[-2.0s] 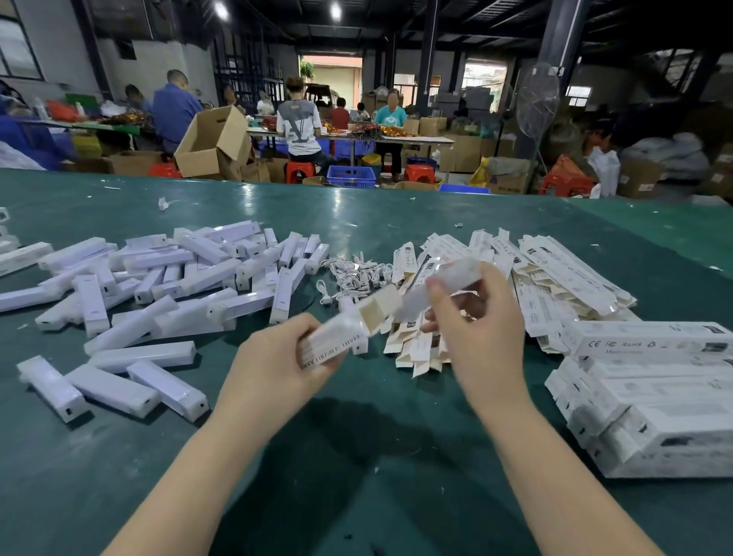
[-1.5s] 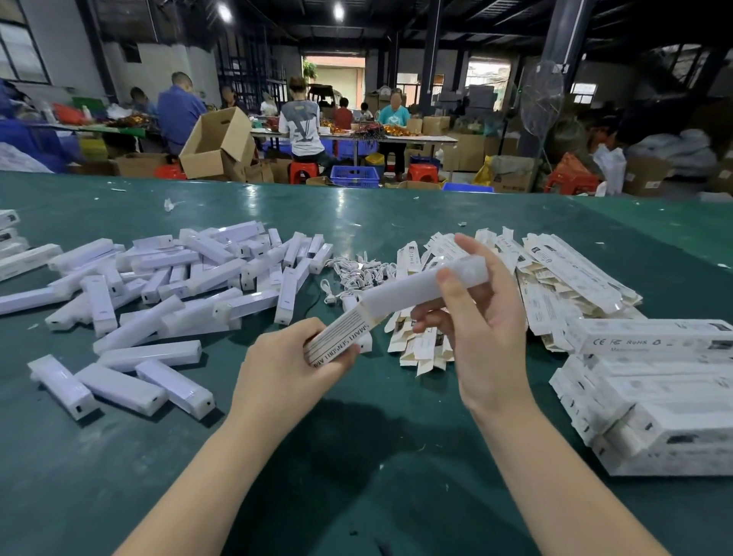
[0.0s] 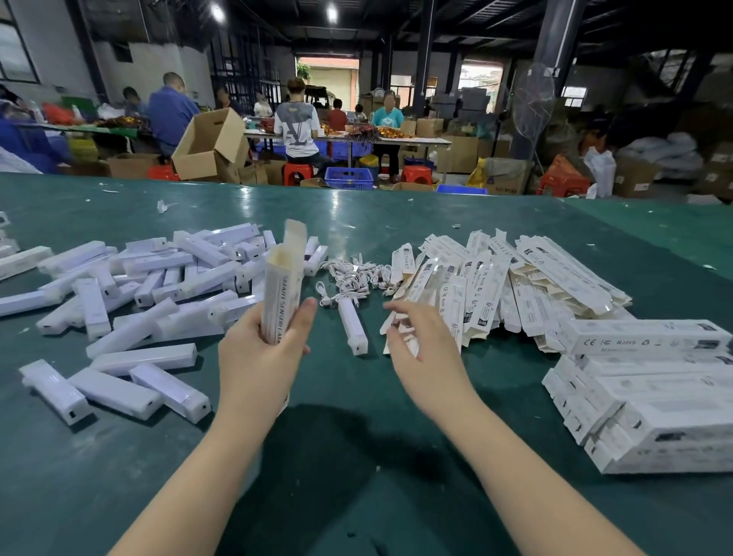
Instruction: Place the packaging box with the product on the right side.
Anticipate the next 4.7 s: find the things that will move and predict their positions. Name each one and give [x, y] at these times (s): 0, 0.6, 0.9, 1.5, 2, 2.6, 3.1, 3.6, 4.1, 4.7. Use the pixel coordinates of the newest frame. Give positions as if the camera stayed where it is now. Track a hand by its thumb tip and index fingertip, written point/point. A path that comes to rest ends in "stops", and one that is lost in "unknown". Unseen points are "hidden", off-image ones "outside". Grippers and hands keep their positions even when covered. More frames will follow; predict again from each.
white printed packaging box: [278, 315] [252, 308] [261, 296] [277, 306] [299, 347] [302, 360] [299, 360] [306, 343] [312, 357] [318, 355]
bunch of white cables: [355, 279] [330, 273] [343, 273] [336, 329] [358, 352] stops
coiled white cable: hidden hidden hidden hidden [352, 319] [344, 345] [352, 335] [385, 313] [375, 328] hidden
left hand: [307, 297]/[298, 322] [271, 286]/[279, 321] [285, 288]/[288, 313] [298, 306]/[288, 332] [332, 319]/[334, 328] [336, 340]/[343, 345] [335, 328]/[339, 337] [316, 348]/[314, 332] [324, 364]/[332, 343] [329, 360]/[330, 354]
right hand: [389, 327]/[378, 305] [349, 273]/[350, 278] [316, 286]/[331, 266] [348, 334]/[335, 330] [348, 337]/[362, 305] [321, 380]/[325, 318] [345, 350]/[344, 320] [382, 321]/[384, 311] [369, 339]/[372, 330] [372, 327]/[356, 323]

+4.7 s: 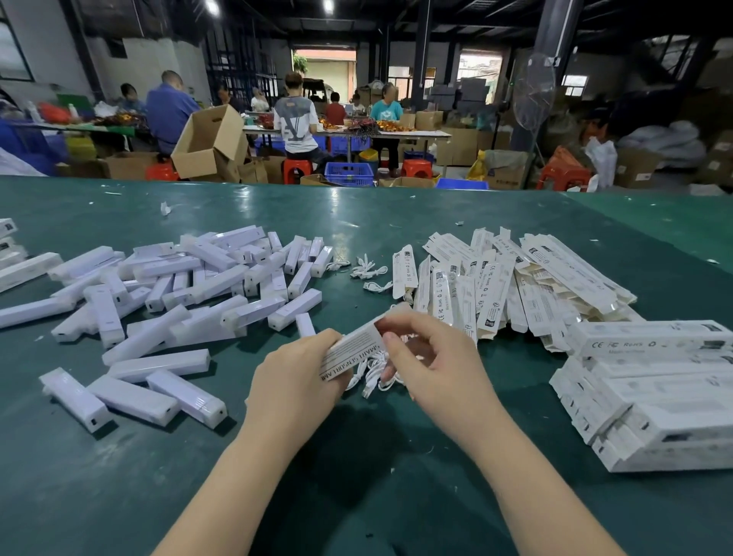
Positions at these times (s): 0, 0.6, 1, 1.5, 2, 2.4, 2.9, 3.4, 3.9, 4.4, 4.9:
white printed packaging box: [332, 361] [339, 355] [343, 361] [332, 353] [340, 361] [340, 360] [340, 361] [341, 360] [337, 356] [383, 325] [468, 293]
left hand: [341, 364]/[342, 359] [354, 362]/[353, 364] [365, 364]/[365, 369] [362, 351]/[350, 357] [367, 366]/[355, 363] [364, 363]/[362, 372] [365, 365]/[372, 368] [365, 367]/[368, 352] [349, 364]/[357, 371] [369, 353]/[353, 340] [388, 357]/[360, 292]
right hand: [385, 334]/[370, 331] [390, 321]/[368, 292] [389, 318]/[380, 316] [367, 342]/[360, 289] [377, 330]/[378, 308] [386, 327]/[378, 305] [388, 323]/[380, 306] [389, 324]/[381, 305] [371, 339]/[362, 307] [444, 289]/[450, 270] [535, 267]/[547, 247]

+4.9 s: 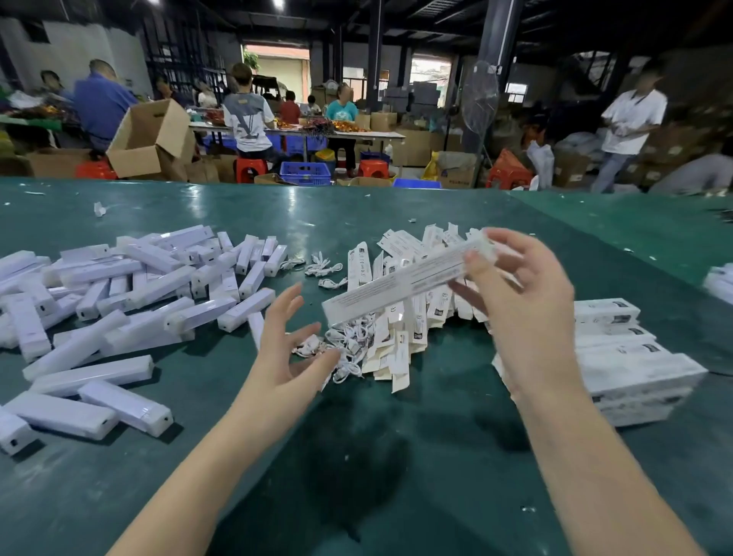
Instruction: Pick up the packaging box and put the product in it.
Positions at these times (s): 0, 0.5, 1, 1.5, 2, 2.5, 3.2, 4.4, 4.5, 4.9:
white printed packaging box: [410, 281] [593, 339] stops
white printed packaging box: hidden [403, 333] [401, 316] [438, 262] [266, 335] [261, 341] [267, 343] [293, 356] [290, 356] [254, 344]
left hand: [338, 347]/[307, 284] [330, 358]/[346, 344] [321, 370]/[338, 372] [304, 354]/[328, 357] [284, 307]/[296, 302] [270, 305]/[277, 318] [285, 312]/[299, 326] [301, 321]/[317, 338] [305, 324]/[319, 340] [283, 331]/[278, 332]
right hand: [468, 254]/[478, 235] [638, 314]/[643, 298] [390, 350]/[393, 330] [464, 296]/[459, 276] [345, 354]/[334, 344] [322, 385]/[338, 358] [324, 381]/[339, 388] [318, 396]/[328, 334] [322, 395]/[340, 325] [342, 359]/[341, 324]

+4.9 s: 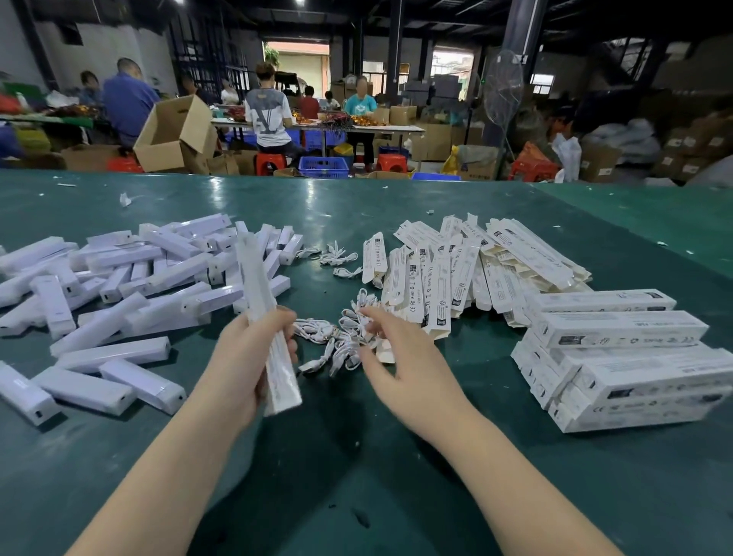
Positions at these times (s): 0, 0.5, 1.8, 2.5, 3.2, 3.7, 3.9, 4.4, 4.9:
white printed packaging box: [267, 327] [284, 324] [255, 293] [310, 318] [306, 332] [311, 336] [311, 346] [329, 353] [320, 330]
white bar lamp: [280, 309] [280, 309] [280, 309] [460, 290] [431, 305] [430, 310] [427, 316] [395, 331] hidden
left hand: [296, 315]/[291, 316] [286, 330]/[281, 331] [273, 319]/[274, 319] [343, 338]/[292, 329] [333, 339]/[315, 321] [333, 341]/[318, 324] [335, 347]/[312, 338] [346, 369]/[328, 357] [334, 347]/[320, 337]
right hand: [355, 344]/[354, 309] [391, 355]/[373, 337] [368, 351]/[356, 312] [477, 264]/[497, 256] [445, 278]/[455, 293] [439, 284]/[449, 300] [437, 291]/[444, 306] [367, 322]/[370, 280] [377, 331]/[361, 308]

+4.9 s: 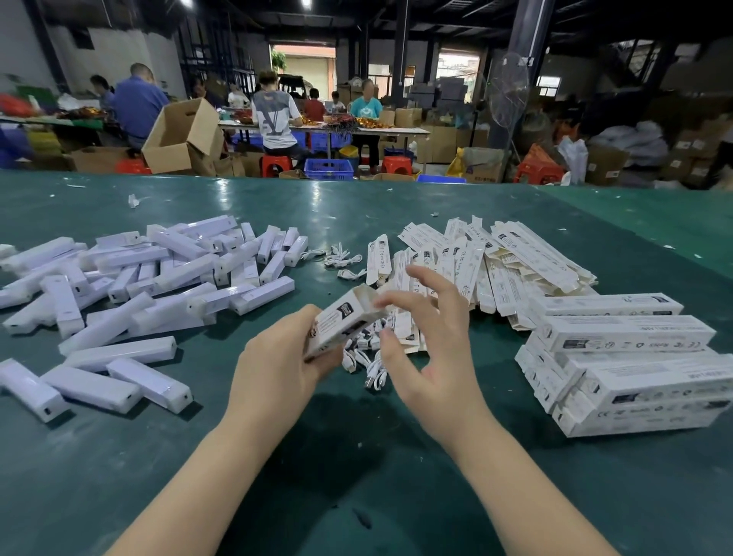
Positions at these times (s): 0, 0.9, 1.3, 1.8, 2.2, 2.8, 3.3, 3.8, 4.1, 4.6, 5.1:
white printed packaging box: [324, 331] [295, 335] [315, 353] [307, 354] [302, 318] [299, 349] [303, 358] [300, 357] [303, 358] [315, 356] [311, 345]
coiled white cable: hidden [385, 330] [363, 335] [365, 344] [408, 297] [385, 325] hidden hidden hidden hidden hidden
left hand: [338, 348]/[324, 338] [329, 322]/[318, 330] [360, 334]/[360, 342] [349, 335]/[350, 335] [315, 328]/[299, 324] [308, 360]/[302, 350] [315, 381]/[317, 360] [314, 370]/[308, 356] [319, 376]/[316, 360] [336, 357]/[322, 353] [329, 349]/[311, 347]
right hand: [380, 333]/[364, 310] [391, 333]/[378, 326] [377, 337]/[357, 313] [351, 363]/[350, 317] [398, 306]/[411, 285] [382, 332]/[380, 311] [382, 340]/[392, 338] [382, 349]/[392, 344] [380, 348]/[368, 347] [376, 330]/[373, 323] [360, 333]/[362, 275]

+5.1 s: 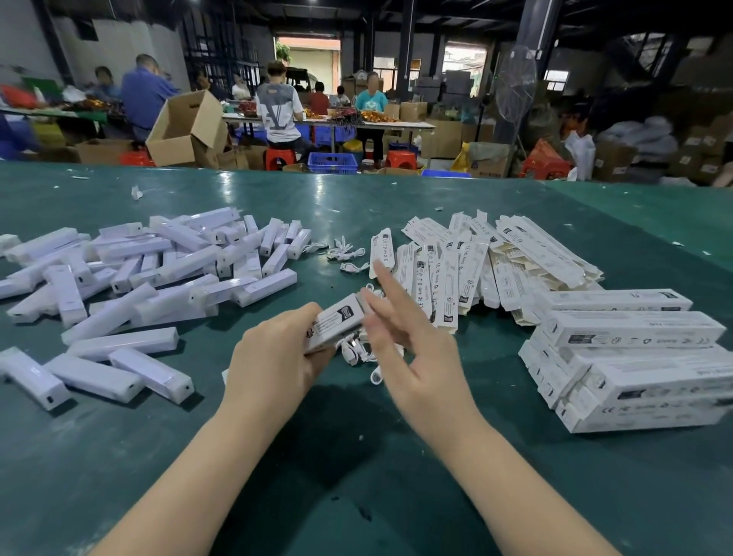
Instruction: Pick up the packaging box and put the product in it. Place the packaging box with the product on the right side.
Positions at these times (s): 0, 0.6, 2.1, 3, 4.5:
white printed packaging box: [312, 336] [314, 341] [654, 351] [659, 338] [659, 338]
white bar lamp: [150, 375] [150, 375] [150, 375] [150, 375] [283, 335]
white printed packaging box: hidden hidden [430, 286] [430, 286] [415, 290]
left hand: [330, 341]/[312, 338] [332, 350]/[323, 339] [384, 354]/[376, 352] [310, 337]/[317, 329] [281, 348]/[290, 323]
right hand: [361, 324]/[364, 265] [378, 307]/[363, 286] [684, 370]/[628, 333] [427, 330]/[402, 308] [400, 313]/[404, 309]

